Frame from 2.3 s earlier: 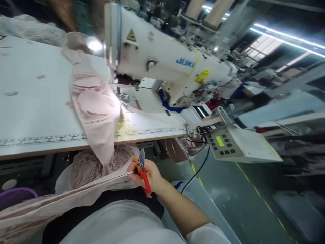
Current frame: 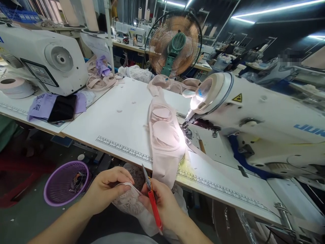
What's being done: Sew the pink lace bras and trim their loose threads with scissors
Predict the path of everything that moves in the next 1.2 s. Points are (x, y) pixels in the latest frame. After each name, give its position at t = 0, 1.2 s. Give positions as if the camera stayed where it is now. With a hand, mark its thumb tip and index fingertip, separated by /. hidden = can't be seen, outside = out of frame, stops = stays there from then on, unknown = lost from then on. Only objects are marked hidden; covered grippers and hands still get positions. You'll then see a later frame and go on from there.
red and orange scissors: (151, 193) (154, 212)
pink lace bra: (131, 201) (139, 202)
left hand: (128, 186)/(132, 188) (138, 188)/(140, 192)
right hand: (140, 199)/(147, 198) (153, 218)/(151, 210)

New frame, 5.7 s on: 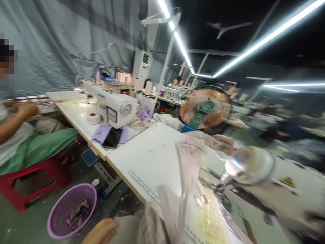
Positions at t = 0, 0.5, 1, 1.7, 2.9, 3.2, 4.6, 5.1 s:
red and orange scissors: hidden hidden outside (191, 243) outside outside hidden outside

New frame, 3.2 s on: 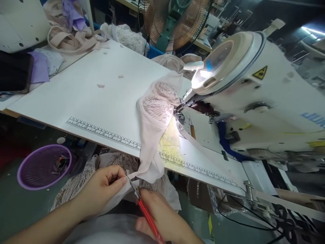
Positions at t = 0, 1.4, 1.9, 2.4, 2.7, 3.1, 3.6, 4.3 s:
red and orange scissors: (141, 202) hidden (134, 194) (141, 195) (150, 209) (169, 191) (170, 183) (157, 196)
pink lace bra: (107, 197) (108, 198) (119, 192) (105, 185) (114, 199) (144, 209) (138, 208) (132, 202)
left hand: (129, 178)/(122, 186) (102, 183)/(102, 190) (121, 193)/(123, 199) unknown

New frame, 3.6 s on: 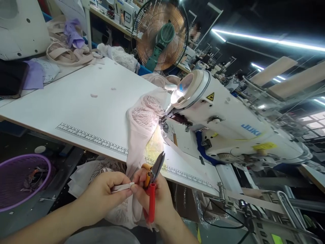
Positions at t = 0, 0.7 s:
red and orange scissors: (152, 182) (142, 197)
left hand: (134, 187)/(126, 199) (130, 183)/(121, 188)
right hand: (133, 187)/(139, 185) (142, 232)/(149, 205)

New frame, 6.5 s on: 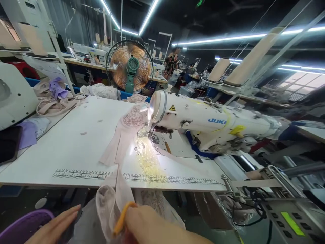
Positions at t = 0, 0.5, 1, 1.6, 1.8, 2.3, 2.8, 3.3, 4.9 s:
red and orange scissors: (123, 222) (150, 218) (139, 195) (130, 187) (128, 190) (127, 190) (145, 189) (137, 241) (178, 206)
pink lace bra: (114, 207) (127, 238) (126, 224) (131, 224) (130, 225) (130, 224) (124, 228) (116, 234) (112, 242)
pink lace bra: (129, 123) (137, 136) (135, 139) stops
right hand: outside/(127, 236) (157, 231)/(159, 225) (145, 210)/(146, 200) (133, 203)/(141, 195) (132, 203)/(139, 194) (132, 206)/(138, 194) (136, 205)/(138, 198) outside (168, 207)/(171, 202)

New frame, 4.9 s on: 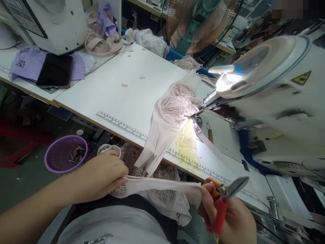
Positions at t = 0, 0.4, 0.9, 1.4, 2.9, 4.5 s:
red and orange scissors: (220, 198) (150, 190) (165, 186) (184, 211) (211, 158) (211, 158)
pink lace bra: (137, 186) (135, 196) (140, 187) (149, 205) hidden (141, 196)
left hand: (124, 175)/(122, 184) (136, 180)/(133, 192) (111, 166)/(127, 164) (135, 175)/(136, 179) unknown
right hand: (202, 190)/(203, 187) (152, 196)/(156, 196) (162, 195)/(171, 196) (172, 217)/(179, 217) (197, 172)/(193, 166) (159, 201)/(160, 194)

